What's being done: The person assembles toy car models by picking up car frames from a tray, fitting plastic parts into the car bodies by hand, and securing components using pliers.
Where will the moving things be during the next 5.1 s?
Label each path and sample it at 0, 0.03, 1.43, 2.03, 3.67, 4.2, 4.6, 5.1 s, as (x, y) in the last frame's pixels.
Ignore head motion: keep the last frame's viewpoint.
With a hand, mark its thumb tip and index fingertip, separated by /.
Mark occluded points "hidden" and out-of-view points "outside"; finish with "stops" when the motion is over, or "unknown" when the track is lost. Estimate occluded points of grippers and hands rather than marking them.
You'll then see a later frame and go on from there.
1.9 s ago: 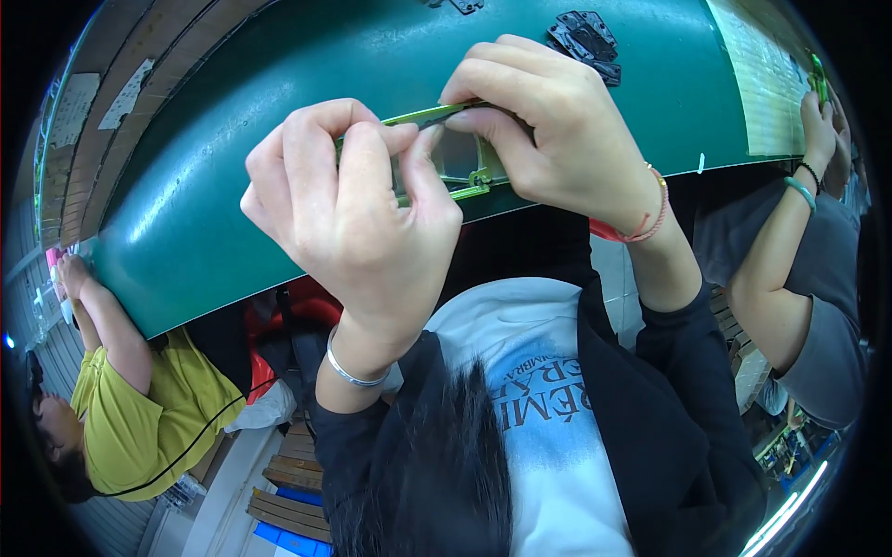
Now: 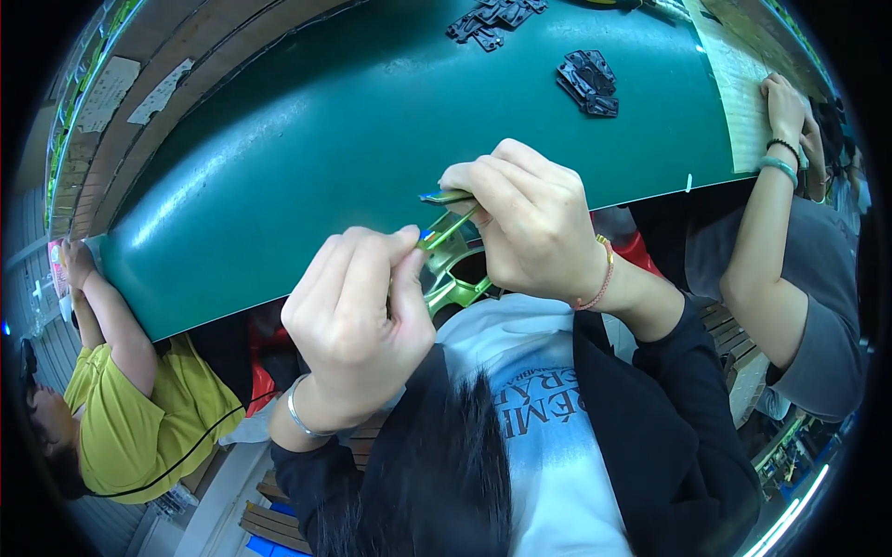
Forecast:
green toy car body: (449, 258) (450, 260) (566, 177) (490, 287) hidden hidden hidden hidden
green toy car body: hidden hidden hidden hidden hidden (490, 166) (503, 186) (464, 229)
black plastic door panel: (453, 199) (454, 202) (478, 205) hidden hidden hidden hidden hidden
left hand: (407, 250)/(405, 241) (412, 255)/(409, 244) (430, 238)/(431, 222) (433, 320)/(424, 267) unknown
right hand: (468, 203)/(461, 187) (469, 206)/(462, 189) (539, 176)/(454, 237) (580, 281)/(444, 270) (473, 173)/(463, 148) (513, 218)/(576, 144) (515, 232)/(519, 210) (515, 234)/(504, 220)

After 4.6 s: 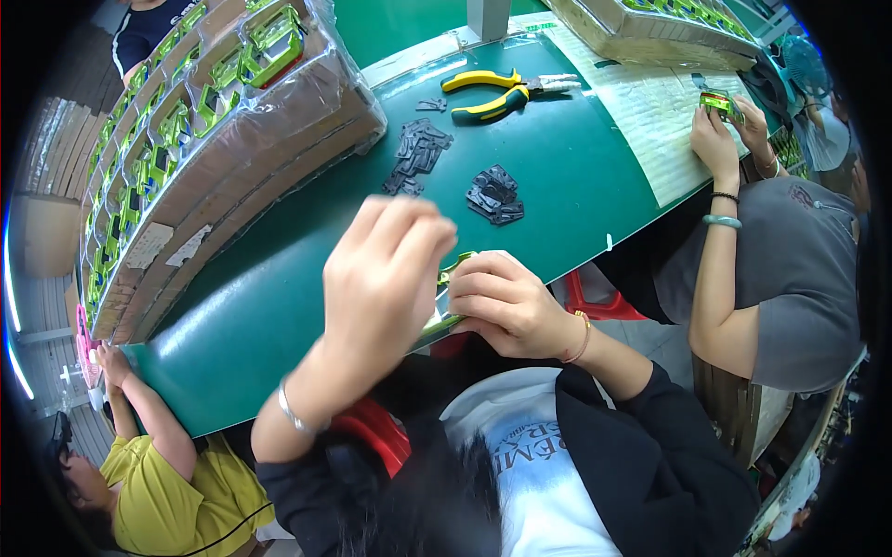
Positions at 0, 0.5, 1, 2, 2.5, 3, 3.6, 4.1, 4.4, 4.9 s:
green toy car body: (446, 295) (427, 332) (428, 306) (424, 324) (420, 319) (423, 319) (426, 326) (421, 321) (422, 324) (418, 313)
black plastic door panel: hidden (517, 215) (439, 292) (437, 337) (437, 334) (439, 336) (439, 338) (433, 335) (434, 338) (423, 331)
left hand: (442, 247)/(445, 238) (509, 220)/(513, 202) (420, 299)/(426, 285) (415, 362)/(415, 337) (411, 364)/(414, 337) (410, 368)/(417, 337) (416, 369)/(418, 342) (425, 364)/(421, 338) (429, 356)/(424, 347) (413, 350)/(411, 334)
right hand: (463, 327)/(456, 312) (467, 328)/(451, 320) (463, 332)/(460, 318) (471, 331)/(469, 331) (463, 329)/(464, 327) (468, 326)/(463, 330) (469, 339)/(457, 339) (470, 340)/(453, 335) (474, 351)/(454, 343) (448, 340)/(445, 336)

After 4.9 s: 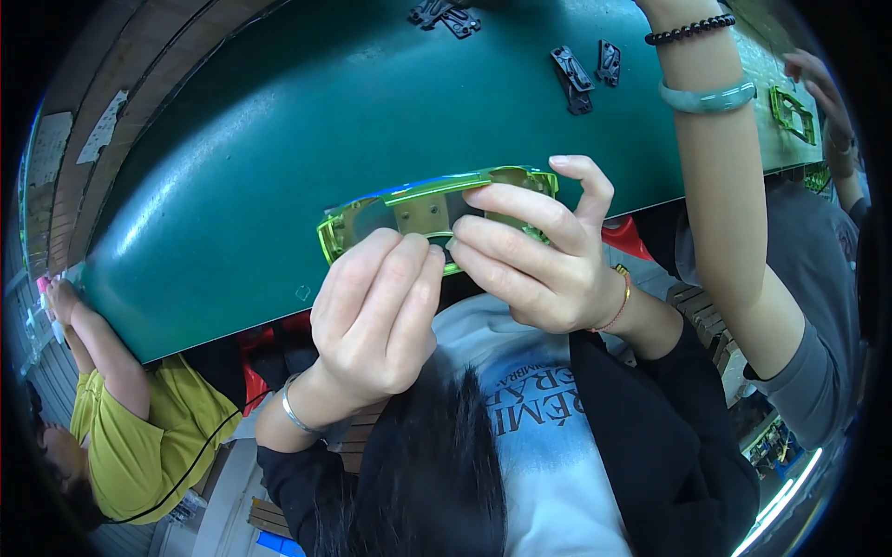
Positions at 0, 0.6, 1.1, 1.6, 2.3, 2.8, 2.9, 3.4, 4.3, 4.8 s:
green toy car body: (435, 216) (434, 205) (427, 202) (430, 183) (440, 188) (412, 300) (412, 302) (422, 310) (424, 191) (420, 192)
black plastic door panel: (440, 246) hidden hidden hidden (458, 224) hidden hidden hidden hidden hidden
left hand: (422, 274)/(425, 250) (416, 265)/(420, 235) (424, 266)/(426, 245) (436, 276)/(438, 250) (405, 234)/(414, 227) (346, 174)/(378, 153) (347, 174)/(377, 158) (370, 199)/(397, 198) (394, 246)/(406, 234) (390, 249)/(404, 240)
right hand: (475, 264)/(474, 258) (460, 258)/(454, 248) (472, 244)/(458, 237) (481, 239)/(467, 243) (491, 235)/(471, 223) (498, 261)/(429, 274) (492, 264)/(417, 278) (481, 288)/(429, 291) (479, 227)/(457, 233) (475, 238)/(466, 232)

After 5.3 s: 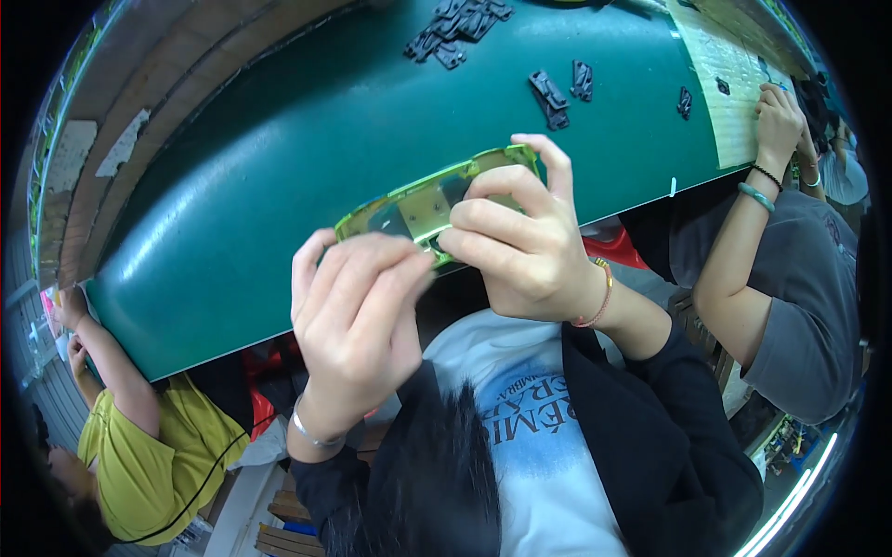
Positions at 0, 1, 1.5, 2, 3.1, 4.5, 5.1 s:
green toy car body: (435, 209) (429, 217) (419, 241) (429, 239) (437, 251) (443, 228) (437, 230)
black plastic door panel: hidden (375, 121) (394, 204) (414, 234) (430, 230) (427, 201) (440, 204)
left hand: (417, 278)/(425, 270) (393, 129)/(392, 96) (384, 217)/(379, 180) (395, 239)/(395, 227) (415, 248)/(415, 231) (397, 223)/(403, 224) (406, 213)/(420, 216)
right hand: (476, 250)/(457, 244) (481, 211)/(466, 185) (470, 225)/(446, 203) (469, 222)/(450, 202) (463, 227)/(448, 216) (470, 173)/(458, 170) (468, 199)/(460, 189)

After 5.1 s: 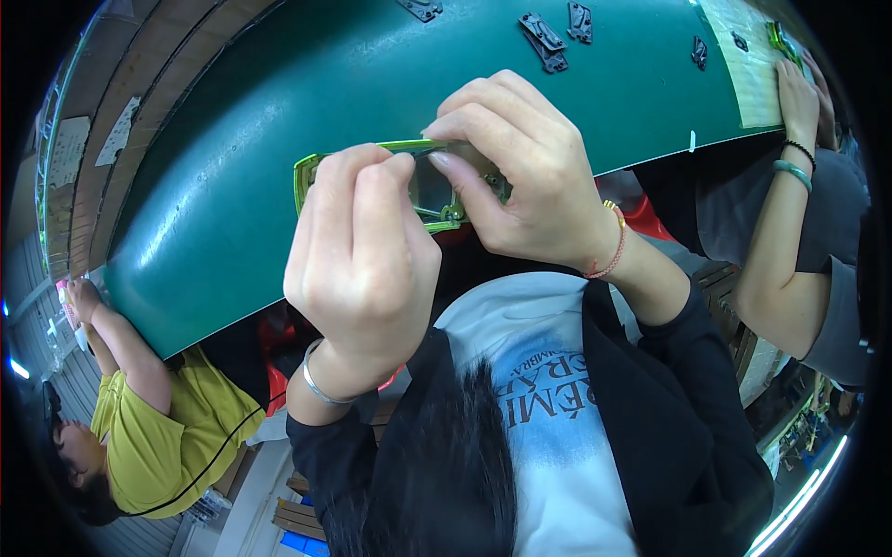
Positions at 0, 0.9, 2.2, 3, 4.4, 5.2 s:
green toy car body: (418, 184) (427, 190) (416, 240) (498, 187) (429, 309) hidden
left hand: (385, 168)/(395, 168) (381, 174)/(391, 156) (370, 227)/(375, 210) (299, 285)/(315, 259) (384, 368)/(343, 315) unknown
right hand: (455, 151)/(442, 138) (455, 167)/(440, 152) (435, 203)/(426, 195) (454, 210)/(408, 275) (481, 320)/(414, 290) (425, 162)/(420, 127)

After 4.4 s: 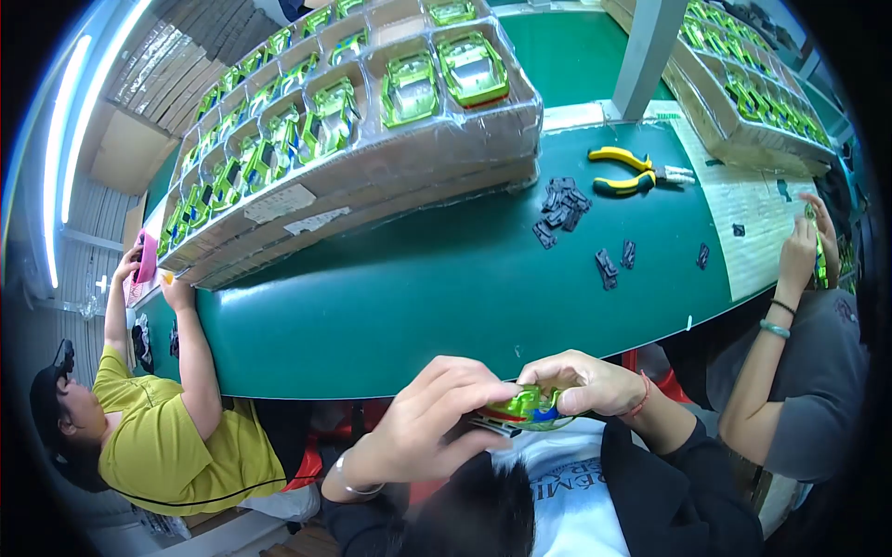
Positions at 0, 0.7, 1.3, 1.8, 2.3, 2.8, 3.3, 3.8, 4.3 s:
green toy car body: (523, 407) (392, 29) (381, 34) hidden hidden hidden hidden hidden hidden
green toy car body: (346, 49) (334, 55) (330, 57) (534, 329) (550, 336) (525, 346) (525, 336) (526, 347) (527, 352)
black plastic door panel: (606, 267) (606, 267) (606, 267) (606, 267) (606, 267) (621, 258) (588, 285) (532, 356) (538, 363)
left hand: (496, 429)/(508, 386) (391, 42)/(390, 32) (340, 41)/(305, 39) (535, 355)/(530, 352) (576, 288)/(575, 281) (594, 263)/(599, 261) (572, 278)/(581, 266) (497, 376)/(513, 351) (509, 388)/(523, 365)
right hand: (554, 407)/(511, 400) (526, 331)/(529, 310) (521, 330)/(520, 312) (544, 354)/(563, 300) (544, 362)/(547, 353) (554, 367)/(548, 350) (556, 365)/(553, 348) (554, 376)/(557, 369) (557, 374)/(557, 371)

